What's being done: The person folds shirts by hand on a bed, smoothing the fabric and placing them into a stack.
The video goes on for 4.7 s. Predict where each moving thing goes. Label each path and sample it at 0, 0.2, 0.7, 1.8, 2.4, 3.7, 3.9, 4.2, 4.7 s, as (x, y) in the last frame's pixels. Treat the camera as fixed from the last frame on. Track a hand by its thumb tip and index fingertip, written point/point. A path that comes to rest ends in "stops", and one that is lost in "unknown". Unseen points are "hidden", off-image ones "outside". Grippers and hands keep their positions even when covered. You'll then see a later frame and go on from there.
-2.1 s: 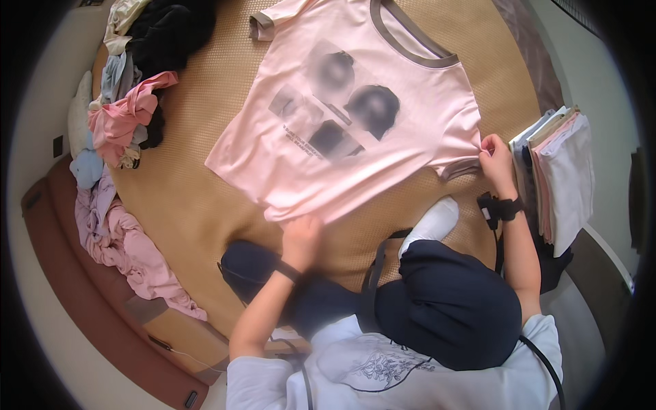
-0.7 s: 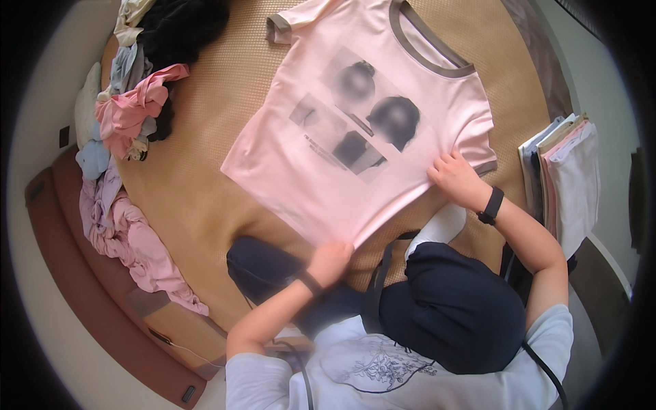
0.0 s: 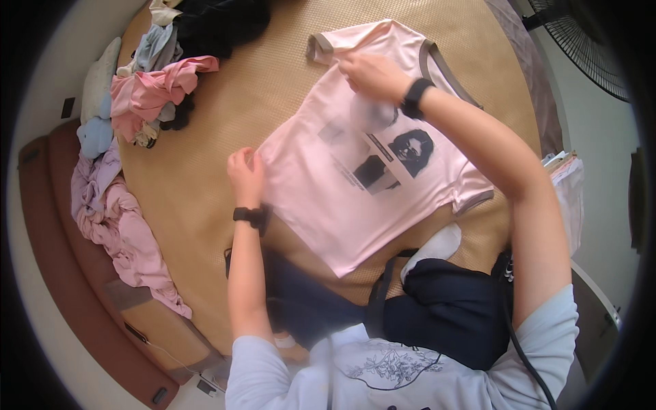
left hand: (255, 154)/(249, 151) (266, 153)/(259, 154) (255, 168)/(249, 170) (252, 170)/(255, 172) (245, 157)/(244, 158) (245, 157)/(245, 157) (247, 157)/(243, 159) stops
right hand: (351, 80)/(352, 74) (327, 42)/(334, 33) (368, 12)/(363, 7) (378, 29)/(374, 25) (335, 37)/(337, 18) (314, 41)/(297, 11) (313, 37)/(318, 6) (321, 54)/(336, 11) (315, 55)/(327, 15)

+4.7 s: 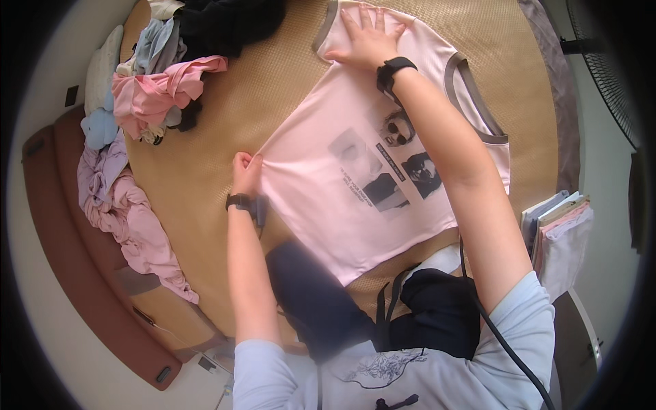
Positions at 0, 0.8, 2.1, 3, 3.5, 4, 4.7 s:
pink T-shirt with brown trim: (377, 156) (366, 170) (376, 157) (377, 150) (382, 153) (380, 168) (348, 152)
left hand: (259, 156)/(253, 161) (255, 154)/(252, 157) (247, 152)/(244, 154) (350, 275)/(348, 269) (353, 273)/(355, 265) (333, 279)/(331, 276) (273, 191)/(274, 187)
right hand: (333, 54)/(348, 9) (327, 154)/(315, 129) (349, 275)/(349, 273) (496, 196)/(505, 201) (508, 194)/(507, 201) (514, 193)/(514, 193) (450, 65)/(444, 60)

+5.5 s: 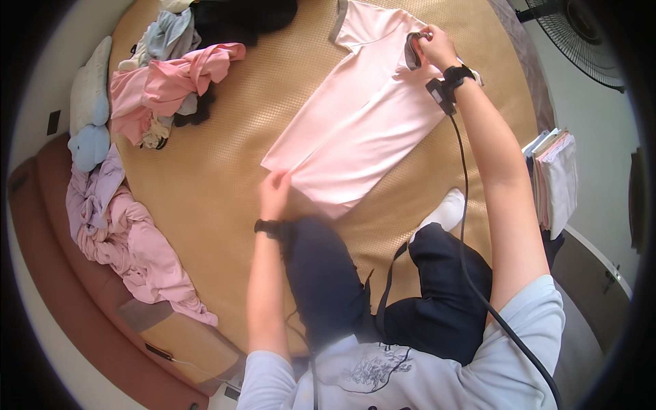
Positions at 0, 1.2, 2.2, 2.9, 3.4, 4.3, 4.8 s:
left hand: (289, 175)/(289, 173) (294, 161)/(289, 163) (294, 161)/(292, 162) (292, 170)/(288, 170) (282, 173)/(280, 173) (263, 163)/(263, 164) (260, 160)/(261, 162)
right hand: (419, 38)/(419, 32) (344, 211)/(348, 204) (347, 224)/(348, 217) (399, 61)/(416, 67) (379, 40)/(385, 48) (366, 29)/(371, 36) (363, 29)/(365, 38)

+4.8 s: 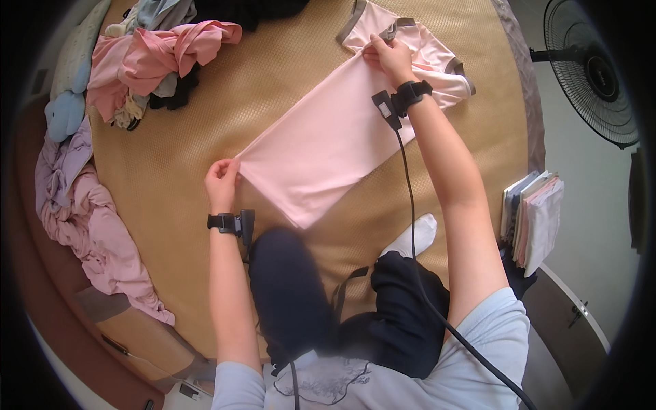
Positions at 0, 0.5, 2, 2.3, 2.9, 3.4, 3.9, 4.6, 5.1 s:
pink T-shirt with brown trim: (343, 123) (333, 131) (344, 121) (345, 122) (341, 118) (341, 122) (340, 129) (346, 128) (342, 125)
right hand: (372, 36)/(372, 45) (336, 114)/(340, 107) (308, 222)/(310, 214) (312, 231)/(312, 226) (299, 232)/(302, 226) (295, 234)/(291, 228) (293, 236)/(288, 230) (427, 71)/(429, 67) (409, 58)/(414, 54)

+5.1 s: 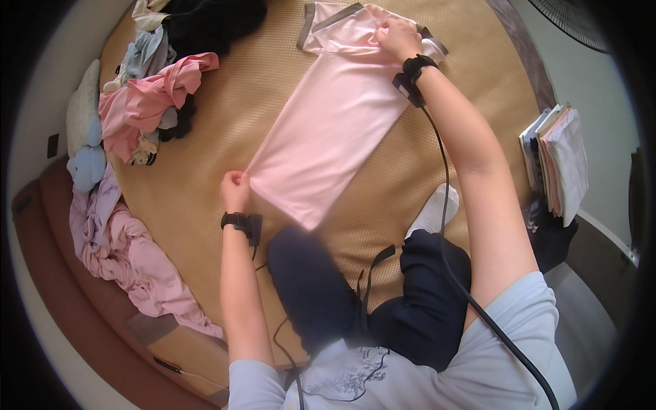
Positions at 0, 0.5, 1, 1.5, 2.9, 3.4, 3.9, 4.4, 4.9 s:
pink T-shirt with brown trim: (338, 113) (339, 112) (340, 101) (356, 90) (352, 108) stops
left hand: (246, 173)/(242, 175) (239, 135)/(217, 126) (299, 57)/(283, 29) (327, 31)/(323, 30) (311, 41)/(300, 40) (302, 55)/(294, 61) (303, 49)/(294, 56) (307, 53)/(298, 62) (302, 56)/(295, 65)
right hand: (381, 32)/(385, 27) (368, 19)/(371, 20) (339, 21)/(337, 21) (364, 36)/(358, 29) (344, 12)/(341, 3) (319, 16)/(318, 14) (315, 8)/(316, 7) (312, 11)/(311, 10) (345, 11)/(345, 10)

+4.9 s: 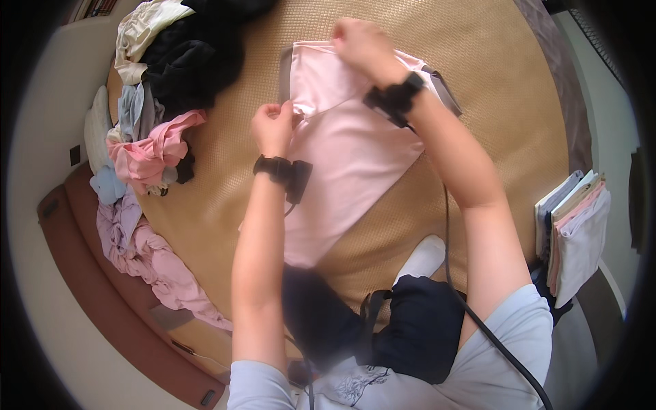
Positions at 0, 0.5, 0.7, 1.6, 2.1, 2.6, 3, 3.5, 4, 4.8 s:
left hand: (290, 102)/(285, 109) (298, 99)/(287, 105) (300, 100)/(281, 103) (282, 94)/(274, 97) (314, 99)/(297, 82) (364, 129)/(348, 83) (366, 130)/(348, 80) (369, 130)/(350, 79) (365, 131)/(335, 77) (367, 129)/(337, 83)
right hand: (337, 41)/(339, 38) (382, 51)/(387, 49) (387, 44)/(386, 41) (369, 42)/(374, 38) (430, 42)/(436, 44) (422, 65)/(425, 60) (429, 62)/(431, 57) (343, 45)/(352, 36) (332, 35)/(334, 34) (313, 39)/(312, 35)

